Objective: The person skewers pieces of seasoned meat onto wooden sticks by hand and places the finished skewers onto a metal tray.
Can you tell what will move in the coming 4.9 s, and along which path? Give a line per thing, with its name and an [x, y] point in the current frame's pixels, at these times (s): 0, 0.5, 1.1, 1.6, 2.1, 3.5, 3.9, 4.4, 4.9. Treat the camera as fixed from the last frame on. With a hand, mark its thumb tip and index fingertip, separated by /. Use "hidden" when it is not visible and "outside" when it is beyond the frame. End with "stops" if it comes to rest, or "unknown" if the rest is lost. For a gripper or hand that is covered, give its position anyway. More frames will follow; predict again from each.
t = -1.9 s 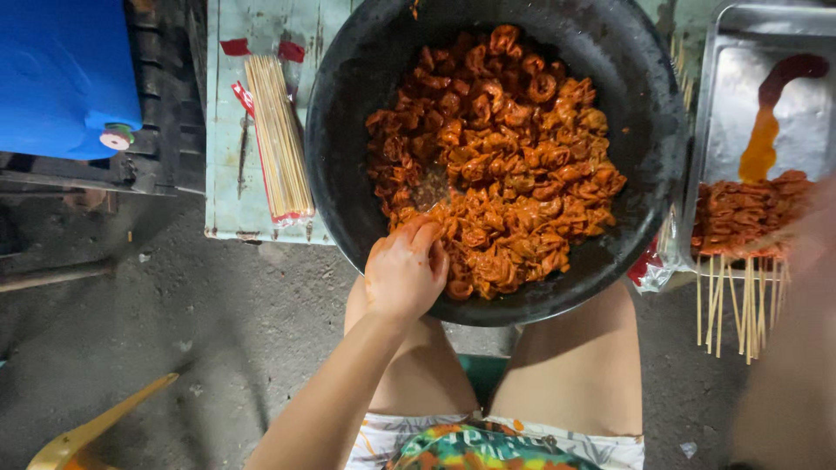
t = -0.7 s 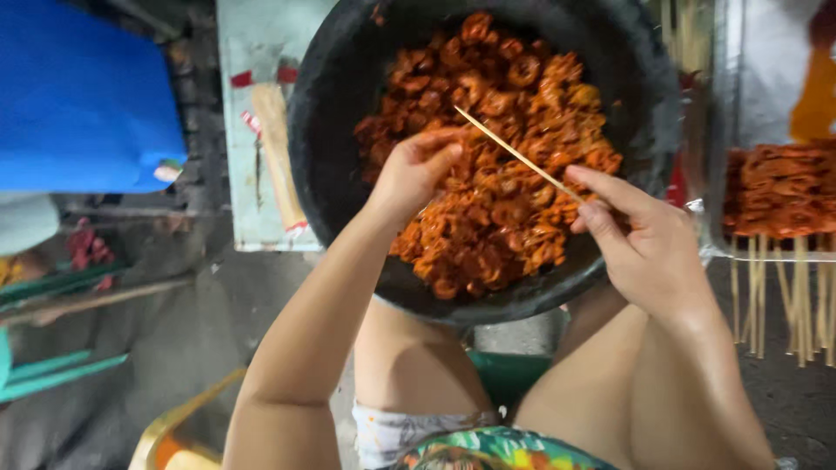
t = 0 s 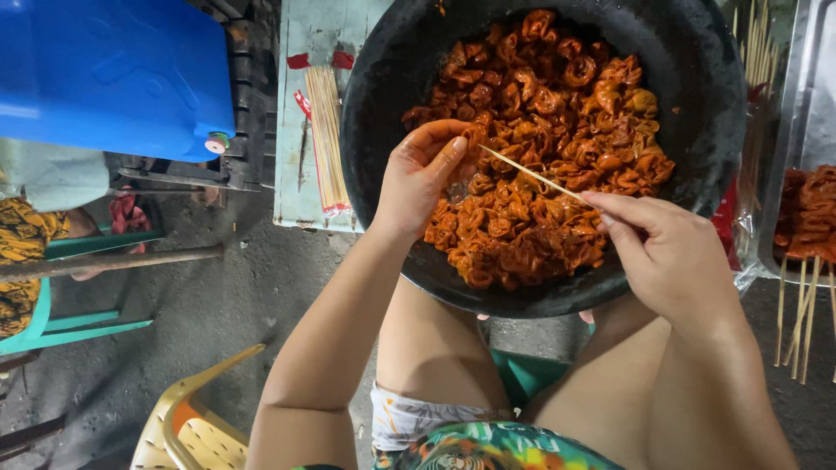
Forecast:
wooden skewer: [575, 196] [552, 187] [595, 165] [565, 182] [556, 184] [552, 184] [551, 181] [556, 174] [543, 168]
small seasoned meat piece: [468, 137] [529, 166] [574, 150] [550, 172] [543, 176] [539, 174] [538, 171] stops
coiled seasoned meat piece: hidden hidden [506, 135] [461, 123] [455, 118] [486, 131] [483, 127] [512, 138] [522, 141]
left hand: [461, 143]/[467, 129] [518, 180]/[529, 153] [501, 162]/[510, 146] [443, 121]/[457, 106] [450, 124]/[448, 108] [476, 135]/[486, 109] [468, 131]/[468, 107] [482, 143]/[466, 101] [526, 152]/[530, 133]
right hand: [609, 217]/[590, 190] [582, 208]/[572, 185] [623, 187]/[616, 164] [601, 205]/[592, 182] [593, 209]/[586, 184] [585, 206]/[577, 186] [584, 206]/[577, 183] [584, 203]/[577, 181] [570, 196]/[564, 188]

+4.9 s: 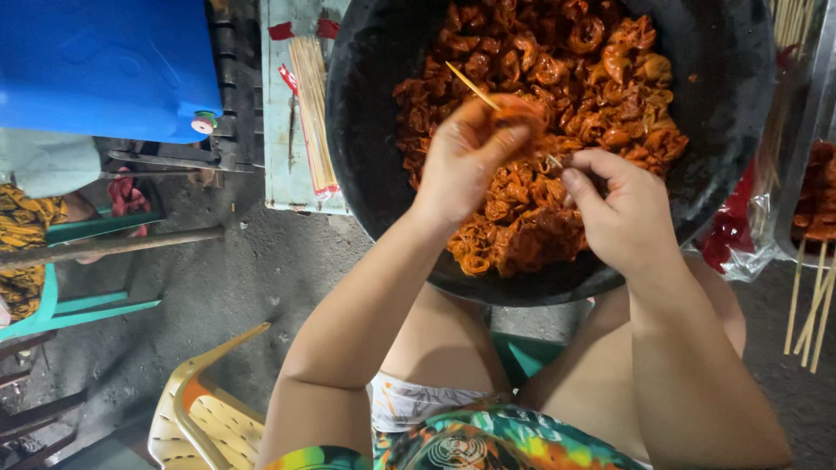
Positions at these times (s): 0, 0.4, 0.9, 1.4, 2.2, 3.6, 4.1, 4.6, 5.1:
wooden skewer: [542, 146] [605, 105] [588, 121] [576, 130] [573, 132] [577, 130] [569, 136] [541, 167] [442, 147]
small seasoned meat piece: [543, 148] [617, 129] [603, 141] [590, 145] [586, 145] [589, 141] [581, 151] [551, 182] [450, 158]
coiled seasoned meat piece: [519, 117] [600, 99] [582, 116] [567, 123] [562, 124] [563, 121] [560, 127] [535, 157] [422, 118]
folded seasoned meat strip: hidden [479, 116] [461, 124] [442, 121] [435, 119] [443, 158] [463, 207] [467, 213] [496, 219]
left hand: [522, 129]/[527, 108] [490, 149]/[474, 116] [465, 131]/[471, 112] [443, 118]/[444, 107] [456, 124]/[446, 115] [460, 177]/[458, 157] [477, 218]/[470, 194] [481, 223]/[476, 204] [511, 230]/[499, 213]
right hand: [570, 175]/[564, 167] [628, 152]/[622, 147] [623, 163]/[616, 154] [610, 164]/[604, 157] [607, 167]/[598, 158] [608, 163]/[606, 153] [599, 173]/[598, 167] [564, 200]/[556, 192] [483, 201]/[472, 199]

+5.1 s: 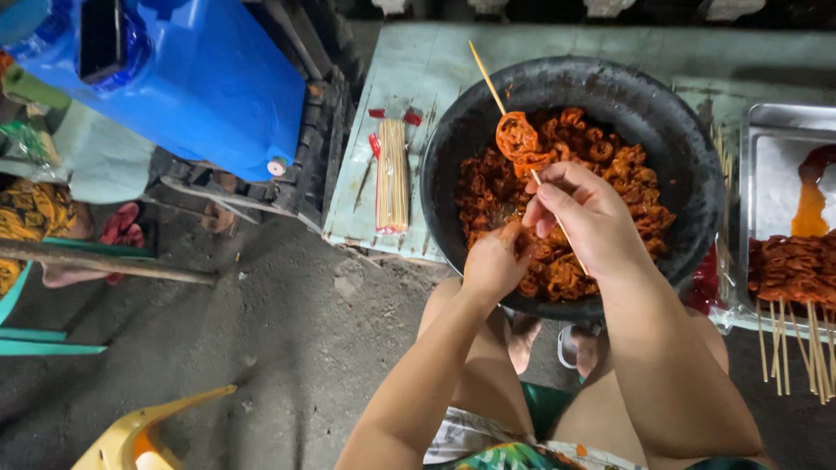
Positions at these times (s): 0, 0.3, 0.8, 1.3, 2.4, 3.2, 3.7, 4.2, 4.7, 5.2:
wooden skewer: [525, 154] [575, 163] [634, 176] [580, 198] [559, 213] [552, 211] [566, 182] [600, 175] stops
small seasoned meat piece: [529, 162] [577, 171] [635, 185] [596, 207] [565, 218] [557, 214] [572, 187] [608, 188] stops
coiled seasoned meat piece: [517, 134] [571, 146] [633, 161] [578, 196] [546, 207] [541, 200] [559, 172] [596, 168] stops
folded seasoned meat strip: [520, 239] [504, 224] [540, 206] [483, 179] [507, 176] [526, 185] [540, 158] [582, 149] stops
left hand: [531, 247]/[523, 234] [512, 242]/[508, 234] [527, 219]/[529, 217] [489, 185]/[491, 177] [511, 183]/[516, 174] [536, 198]/[531, 179] [531, 194]/[529, 162] [497, 230]/[501, 229] [459, 198]/[458, 185] [498, 215]/[501, 214]
right hand: [547, 190]/[535, 193] [586, 198]/[578, 191] [633, 206]/[626, 202] [610, 217]/[606, 213] [576, 225]/[578, 216] [568, 228]/[567, 226] [588, 208]/[584, 204] [621, 208]/[616, 207] stops

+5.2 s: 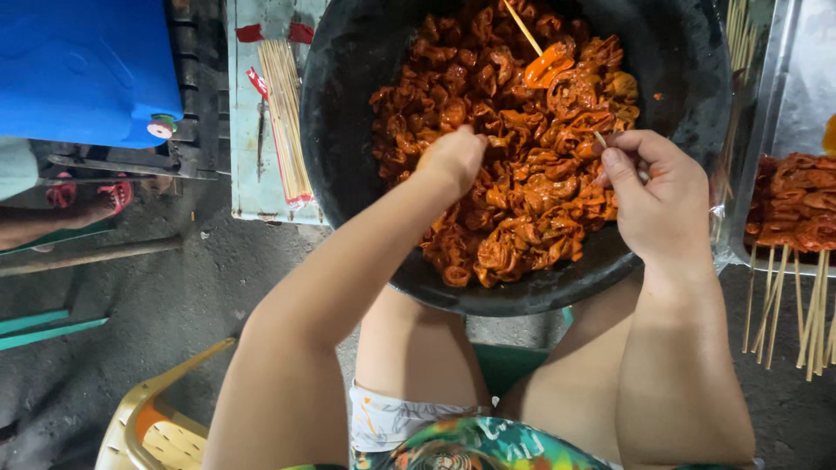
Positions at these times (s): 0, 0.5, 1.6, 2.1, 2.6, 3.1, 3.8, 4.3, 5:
wooden skewer: [577, 102] [580, 104] [560, 132] [565, 126] [597, 103] [571, 118] [555, 132] [540, 150] [532, 149]
small seasoned meat piece: [590, 121] [593, 124] [573, 141] [576, 137] [606, 121] [586, 133] [572, 143] [556, 159] [545, 157]
coiled seasoned meat piece: [573, 93] [576, 94] [548, 119] [552, 112] [590, 92] [563, 107] [544, 124] [525, 141] [514, 137]
folded seasoned meat strip: [550, 65] [553, 68] [525, 96] [528, 90] [570, 63] [538, 84] [518, 106] [501, 128] [490, 122]
plump seasoned meat piece: hidden hidden hidden hidden [431, 104] [434, 89] [423, 113] [430, 92] [446, 93]
left hand: [469, 156]/[475, 152] [439, 143]/[423, 139] [444, 139]/[447, 125] [461, 191]/[476, 179] [442, 129]/[431, 114] [443, 93]/[445, 85] [442, 123]/[435, 106] [424, 93]/[414, 84] [440, 99]/[429, 83]
right hand: [609, 154]/[602, 149] [610, 155]/[603, 151] [594, 164]/[592, 158] [598, 157]/[597, 154] [621, 151]/[618, 140] [606, 156]/[603, 153] [594, 166]/[595, 154] [586, 174]/[583, 162] [571, 175]/[573, 163]

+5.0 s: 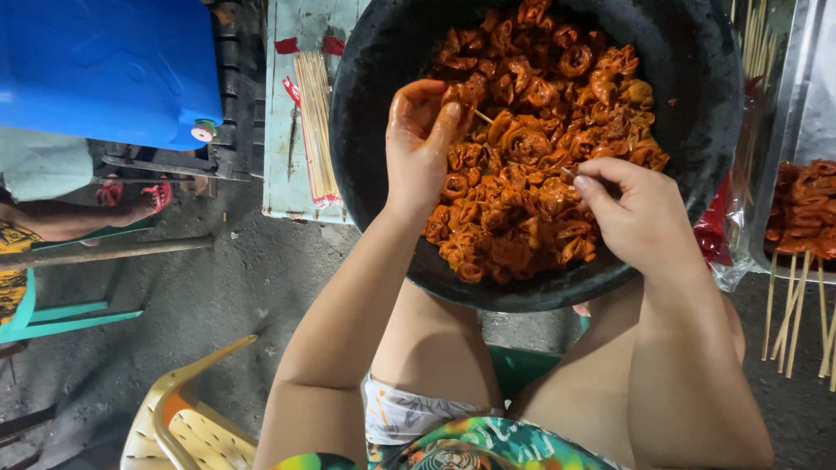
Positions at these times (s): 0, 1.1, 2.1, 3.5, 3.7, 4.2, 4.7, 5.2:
wooden skewer: [543, 154] [539, 141] [535, 140] [559, 134] [564, 139] [593, 207] [626, 271] [596, 272]
small seasoned meat piece: [556, 162] [551, 151] [536, 142] [558, 137] [567, 144] [595, 210] [625, 267] [596, 270]
coiled seasoned meat piece: [526, 142] [527, 130] [519, 121] [541, 105] [548, 114] [576, 181] [608, 232] [577, 238]
folded seasoned meat strip: [503, 128] [507, 113] [500, 101] [519, 75] [527, 83] [555, 151] [591, 195] [557, 206]
plump seasoned meat piece: [461, 99] [470, 84] [469, 76] [501, 46] [506, 58] [535, 125] [573, 162] [539, 177]
left hand: [455, 106]/[445, 90] [494, 122]/[489, 73] [499, 71]/[518, 93] [442, 222]/[437, 200] [446, 223]/[446, 211] [473, 215]/[467, 206] [469, 201]/[459, 189] [510, 206]/[520, 186]
right hand: [581, 180]/[584, 168] [577, 177]/[571, 169] [572, 179]/[567, 173] [587, 173]/[574, 181] [592, 183]/[582, 186] [617, 255]/[619, 245] [639, 314]/[642, 301] [614, 319]/[616, 310]

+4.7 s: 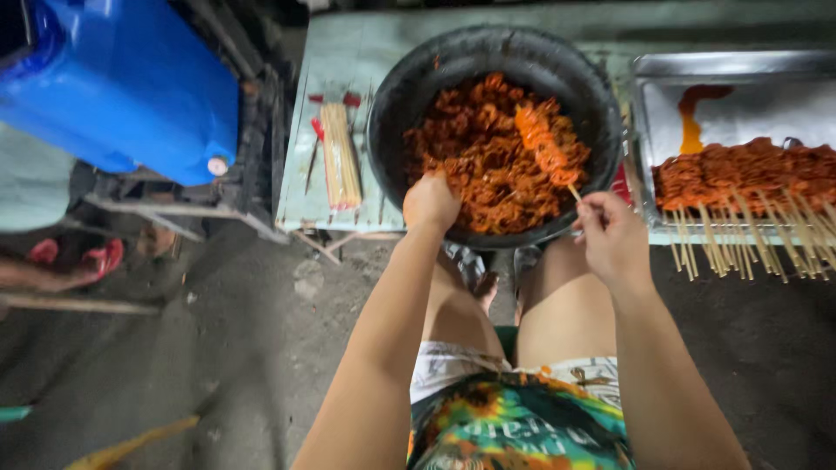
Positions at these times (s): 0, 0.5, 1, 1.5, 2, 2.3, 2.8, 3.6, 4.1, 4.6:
wooden skewer: [566, 180] [549, 189] [518, 198] [509, 207] [509, 208] [510, 210] [508, 210] [513, 207] [576, 205] [808, 218]
small seasoned meat piece: [564, 178] [549, 188] [518, 199] [509, 209] [509, 209] [511, 211] [509, 210] [513, 207] [576, 203] hidden
coiled seasoned meat piece: [551, 158] [535, 170] [508, 183] [499, 193] [500, 194] [502, 194] [498, 195] [505, 189] [568, 182] hidden
folded seasoned meat strip: [538, 137] [520, 151] [493, 170] [483, 180] [485, 177] [487, 179] [482, 183] [488, 174] [559, 161] hidden
plump seasoned meat piece: [526, 119] [508, 135] [480, 156] [472, 166] [478, 161] [478, 163] [472, 168] [479, 160] [549, 146] hidden
left hand: [453, 187]/[444, 183] [487, 172]/[489, 166] [490, 182]/[495, 175] [485, 192]/[488, 181] [486, 187]/[489, 178] [489, 189]/[490, 181] [483, 197]/[489, 187] [480, 192]/[485, 184] [467, 196]/[473, 186] [463, 204]/[468, 190]
right hand: [579, 202]/[578, 200] [567, 216]/[565, 214] [536, 222]/[534, 221] [526, 228]/[524, 227] [524, 232]/[520, 231] [525, 232]/[522, 231] [526, 231]/[521, 230] [529, 230]/[523, 231] [593, 230]/[588, 227] [810, 246]/[809, 245]

